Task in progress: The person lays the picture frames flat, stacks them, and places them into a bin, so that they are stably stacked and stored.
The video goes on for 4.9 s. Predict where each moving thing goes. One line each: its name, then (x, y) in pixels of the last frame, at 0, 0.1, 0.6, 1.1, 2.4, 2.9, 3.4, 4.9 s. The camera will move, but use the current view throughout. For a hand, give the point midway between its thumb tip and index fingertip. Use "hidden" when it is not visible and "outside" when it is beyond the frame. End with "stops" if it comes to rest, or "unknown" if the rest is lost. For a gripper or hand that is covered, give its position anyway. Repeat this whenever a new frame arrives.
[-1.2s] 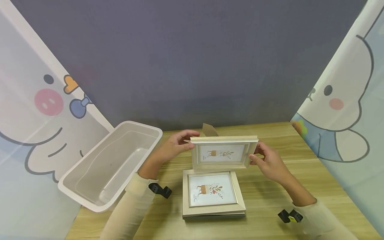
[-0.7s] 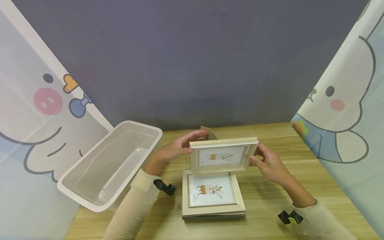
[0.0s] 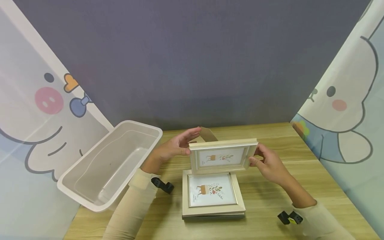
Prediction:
cream picture frame with deer print: (222, 157) (222, 157) (223, 156) (224, 153) (223, 156) (220, 164) (221, 170) (214, 182)
left hand: (195, 140) (195, 140) (196, 141) (195, 138) (194, 140) (192, 144) (192, 150) (186, 162)
right hand: (251, 157) (251, 157) (252, 156) (253, 154) (252, 156) (248, 157) (246, 160) (239, 173)

